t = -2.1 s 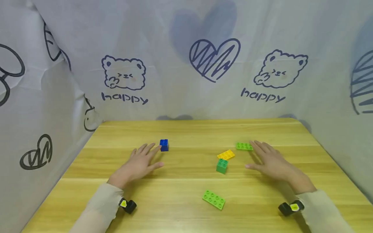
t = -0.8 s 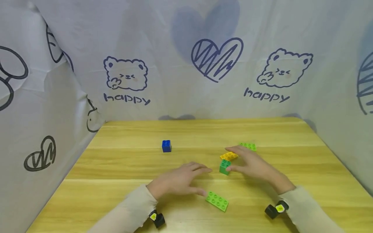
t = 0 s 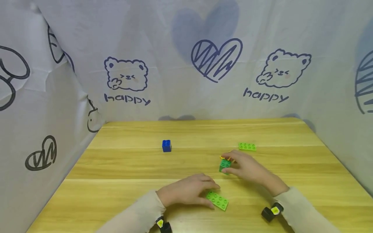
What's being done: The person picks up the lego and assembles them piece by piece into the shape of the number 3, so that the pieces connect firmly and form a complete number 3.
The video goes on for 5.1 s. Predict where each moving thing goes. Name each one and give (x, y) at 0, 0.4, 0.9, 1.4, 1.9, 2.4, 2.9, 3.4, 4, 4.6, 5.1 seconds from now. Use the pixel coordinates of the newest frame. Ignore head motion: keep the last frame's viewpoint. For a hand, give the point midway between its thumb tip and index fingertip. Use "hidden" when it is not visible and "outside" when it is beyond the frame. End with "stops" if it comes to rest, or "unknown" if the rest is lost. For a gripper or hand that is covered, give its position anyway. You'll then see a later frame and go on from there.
light green flat lego plate: (217, 201) (217, 200) (216, 198) (213, 190) (212, 186) (211, 185) (211, 184) (210, 184) stops
green square lego brick: (225, 166) (225, 167) (224, 167) (225, 167) (225, 167) (224, 166) (220, 170) (217, 177) (216, 180) stops
left hand: (214, 193) (214, 194) (212, 193) (210, 186) (208, 181) stops
right hand: (218, 161) (219, 162) (218, 162) (219, 162) (219, 162) (218, 159) (214, 164) (212, 170) (210, 174) (210, 176) (211, 179)

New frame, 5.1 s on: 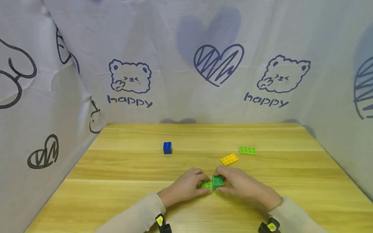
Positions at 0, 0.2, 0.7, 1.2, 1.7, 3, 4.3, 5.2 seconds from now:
right hand: (212, 181) (212, 181) (213, 179) (215, 178) (214, 179) (225, 157) stops

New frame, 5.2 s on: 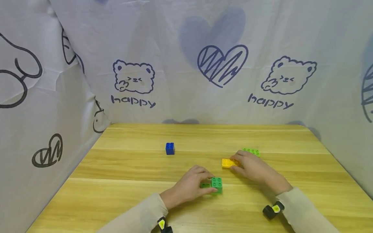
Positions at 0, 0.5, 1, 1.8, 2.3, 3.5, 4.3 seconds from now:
yellow flat lego plate: (230, 163) (230, 163) (227, 163) (221, 167) (217, 175) (211, 180) (212, 181)
right hand: (227, 161) (226, 162) (224, 162) (218, 167) (215, 172) (209, 178) (211, 179)

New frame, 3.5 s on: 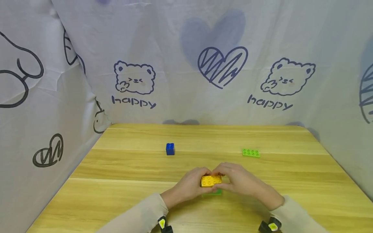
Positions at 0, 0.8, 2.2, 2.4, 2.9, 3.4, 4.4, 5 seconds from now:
left hand: (212, 181) (212, 180) (207, 178) (207, 178) (207, 178) (201, 162) (177, 144) (174, 145)

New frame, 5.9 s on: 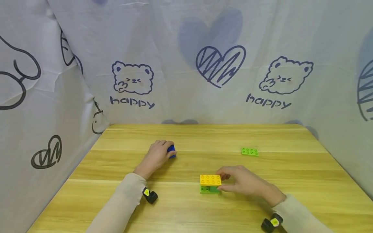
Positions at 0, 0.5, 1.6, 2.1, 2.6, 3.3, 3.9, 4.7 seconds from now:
blue square lego brick: (171, 150) (175, 150) (194, 157) (205, 163) (212, 169) (216, 174) stops
left hand: (175, 146) (179, 146) (197, 153) (208, 160) (214, 165) (218, 171) stops

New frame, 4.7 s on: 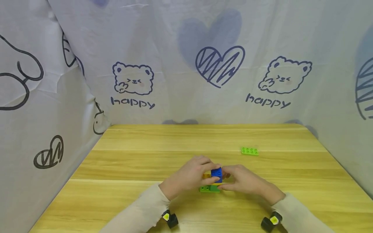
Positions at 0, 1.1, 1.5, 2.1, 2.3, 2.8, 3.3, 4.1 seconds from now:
right hand: (214, 179) (211, 179) (211, 178) (213, 180) (213, 180) (214, 180) (223, 165) (240, 149)

